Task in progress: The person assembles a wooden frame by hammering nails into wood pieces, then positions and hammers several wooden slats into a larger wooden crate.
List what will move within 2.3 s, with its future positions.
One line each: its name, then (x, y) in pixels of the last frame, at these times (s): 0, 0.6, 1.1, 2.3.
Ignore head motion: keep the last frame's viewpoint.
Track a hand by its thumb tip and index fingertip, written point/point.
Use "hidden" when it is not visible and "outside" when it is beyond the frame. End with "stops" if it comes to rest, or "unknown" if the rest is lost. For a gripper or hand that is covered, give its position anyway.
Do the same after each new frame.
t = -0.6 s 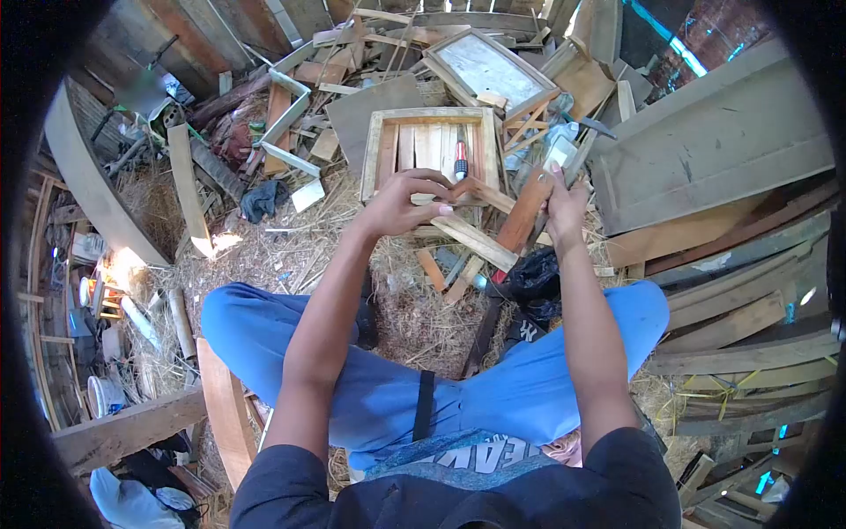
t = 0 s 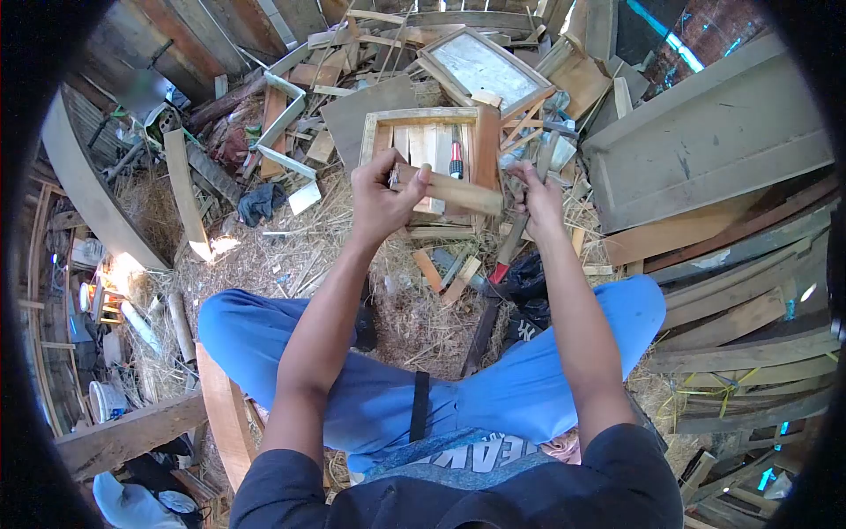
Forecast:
partly assembled frame of wooden slats: (460, 181) (459, 166) (460, 161) (453, 167)
claw hammer with wooden handle: (531, 193) (553, 208) (526, 219) (513, 217)
left hand: (426, 166)/(404, 176) (431, 155)/(405, 168) (432, 148)/(413, 160) (422, 149)/(407, 162)
right hand: (525, 159)/(513, 166) (549, 202)/(536, 200) (527, 241)/(527, 217) (518, 234)/(522, 205)

